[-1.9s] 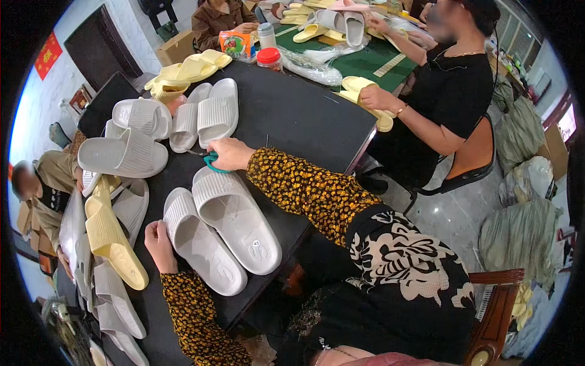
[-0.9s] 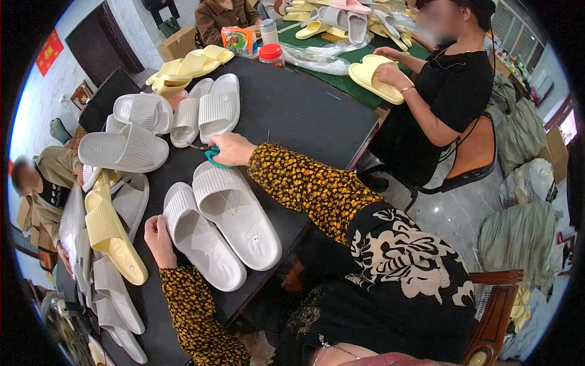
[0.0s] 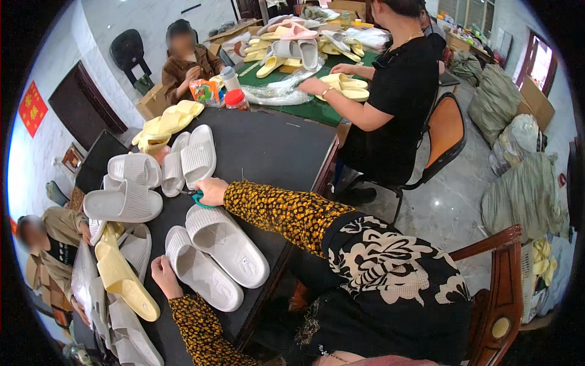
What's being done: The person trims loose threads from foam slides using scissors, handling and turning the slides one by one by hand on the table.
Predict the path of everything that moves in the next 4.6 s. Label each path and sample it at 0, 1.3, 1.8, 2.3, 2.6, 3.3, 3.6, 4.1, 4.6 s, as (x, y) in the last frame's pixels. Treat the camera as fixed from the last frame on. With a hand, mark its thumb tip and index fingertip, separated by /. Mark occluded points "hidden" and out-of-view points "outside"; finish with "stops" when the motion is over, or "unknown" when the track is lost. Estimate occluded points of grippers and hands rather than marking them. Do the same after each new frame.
gray foam slide: (122, 204) (122, 204) (122, 204) (122, 204) (124, 223) (146, 231) (155, 249) (156, 239) (164, 242)
gray foam slide: (134, 170) (134, 170) (134, 170) (134, 170) (134, 170) (169, 209) (165, 214) (165, 214) (174, 209)
left hand: (163, 257)/(164, 258) (162, 256)/(162, 256) (166, 259)/(166, 261) (134, 242)/(132, 242) (135, 213)/(125, 215) (124, 213)/(127, 216) (140, 235)/(141, 234) (147, 216)/(144, 209) (158, 207)/(148, 200)
right hand: (199, 201)/(197, 191) (202, 198)/(198, 190) (193, 199)/(193, 185) (192, 208)/(192, 196) (193, 206)/(193, 192) (193, 192)/(193, 179) stops

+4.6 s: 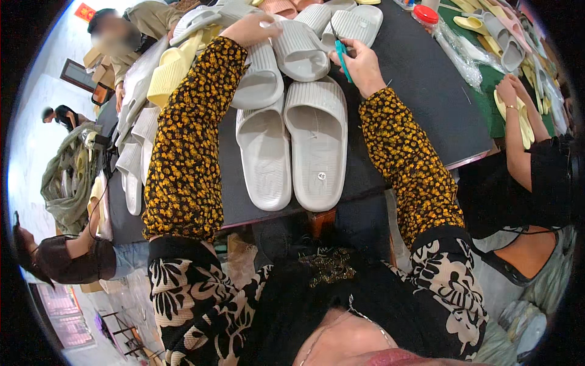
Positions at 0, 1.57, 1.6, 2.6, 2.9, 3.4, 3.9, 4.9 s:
teal-handled scissors: (340, 49) (345, 53) (345, 53) (362, 41) (347, 148) (328, 197) (320, 193) (313, 188)
left hand: (280, 36)/(272, 25) (310, 144)/(311, 135) (310, 145)/(310, 136) (284, 189)/(278, 188) (281, 181)/(281, 177) (283, 173)/(284, 172) (275, 173)/(280, 173) (263, 171)/(274, 179)
right hand: (330, 54)/(339, 43) (334, 58)/(344, 49) (334, 58)/(344, 48) (352, 44)/(350, 35) (346, 169)/(333, 139) (331, 205)/(318, 199) (322, 199)/(309, 200) (312, 192)/(301, 194)

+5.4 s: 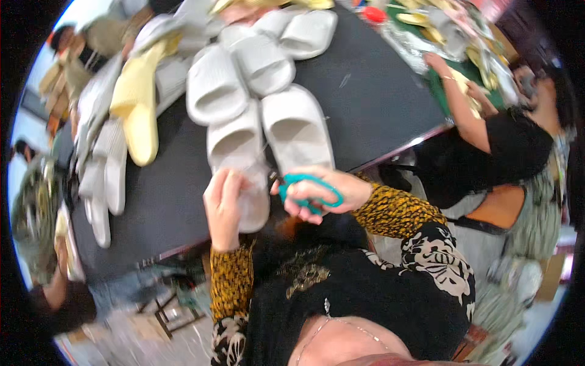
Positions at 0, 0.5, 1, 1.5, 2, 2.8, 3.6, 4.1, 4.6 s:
teal-handled scissors: (291, 186) (334, 123) (322, 128) (359, 134) (354, 133) (288, 76) (281, 99) stops
gray foam slide: (238, 160) (241, 156) (242, 165) (234, 183) (190, 161) (206, 141) (201, 139) stops
gray foam slide with size sticker: (298, 142) (298, 142) (295, 172) (294, 200) (255, 169) (258, 159) (250, 157) stops
left hand: (234, 173)/(243, 184) (253, 153)/(242, 149) (265, 158)/(253, 169) (267, 194)/(254, 195) (230, 160)/(218, 162) (235, 140)/(227, 142) (229, 145)/(222, 145) stops
right hand: (291, 192)/(279, 196) (325, 130)/(329, 105) (316, 137)/(320, 115) (348, 147)/(345, 120) (344, 143)/(339, 117) (288, 71)/(277, 78) (283, 86)/(266, 110) unknown

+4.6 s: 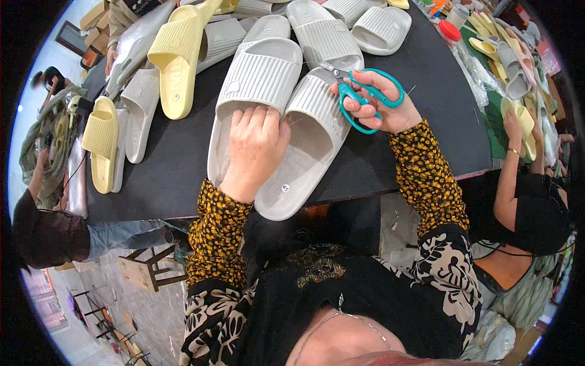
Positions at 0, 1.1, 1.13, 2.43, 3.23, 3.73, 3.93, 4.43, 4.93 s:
teal-handled scissors: (354, 84) (369, 75) (376, 74) (368, 64) (352, 63) (351, 82) (353, 89) (359, 86) (376, 72)
gray foam slide: (252, 108) (250, 133) (250, 133) (281, 100) (270, 62) (243, 75) (240, 74) (239, 70) (243, 80)
gray foam slide with size sticker: (303, 144) (298, 158) (298, 158) (335, 138) (308, 117) (294, 114) (291, 117) (289, 115) (297, 128)
left hand: (280, 122)/(274, 120) (228, 180)/(229, 169) (216, 184)/(218, 174) (287, 136)/(269, 117) (264, 91)/(264, 69) (258, 91)/(255, 74) (260, 97)/(255, 88) (273, 90)/(264, 81) (288, 103)/(281, 93)
right hand: (356, 71)/(334, 89) (370, 61)/(353, 67) (375, 60)/(357, 66) (365, 72)/(358, 58) (349, 67)/(345, 53) (342, 99)/(346, 68) (346, 107)/(345, 76) (356, 101)/(354, 76) (364, 82)/(364, 60)

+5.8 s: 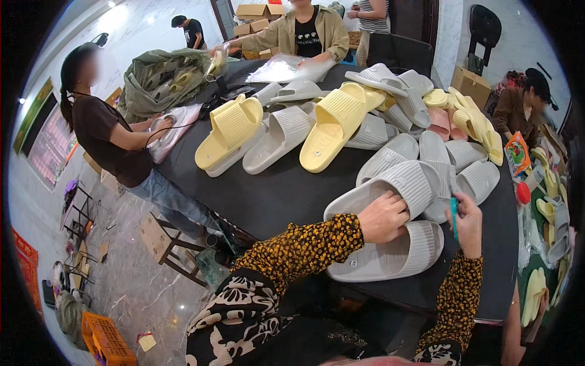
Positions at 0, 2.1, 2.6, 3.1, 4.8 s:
teal-handled scissors: (453, 205) (454, 238) stops

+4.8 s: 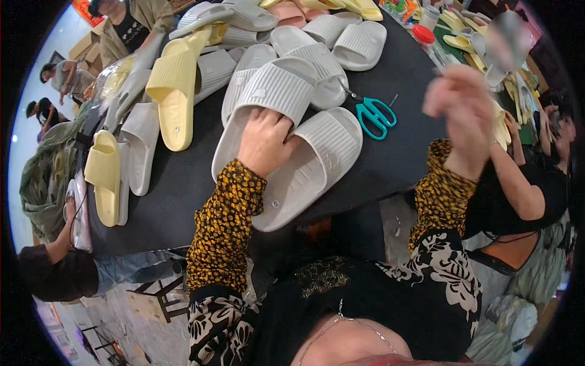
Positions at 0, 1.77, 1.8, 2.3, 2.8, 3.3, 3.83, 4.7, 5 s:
gray foam slide: (261, 114) (253, 114) (254, 114) (208, 131) (199, 135) (211, 128) (245, 110) (430, 66) (430, 72)
gray foam slide with size sticker: (308, 167) (306, 163) (306, 163) (309, 167) (317, 120) (300, 156) (345, 156) (440, 121) (438, 120)
left hand: (295, 139)/(290, 126) (225, 136)/(221, 125) (225, 138)/(222, 128) (196, 174)/(195, 159) (221, 173)/(206, 166) (272, 177)/(246, 170) (311, 178)/(277, 160) (303, 186)/(301, 175) (304, 187)/(304, 178)
right hand: (445, 97)/(439, 67) (343, 130)/(345, 110) (339, 132)/(340, 111) (339, 135)/(332, 111) (396, 130)/(389, 105) (365, 183)/(361, 170) (387, 190)/(376, 167) (458, 158)/(446, 130) (455, 150)/(447, 124)

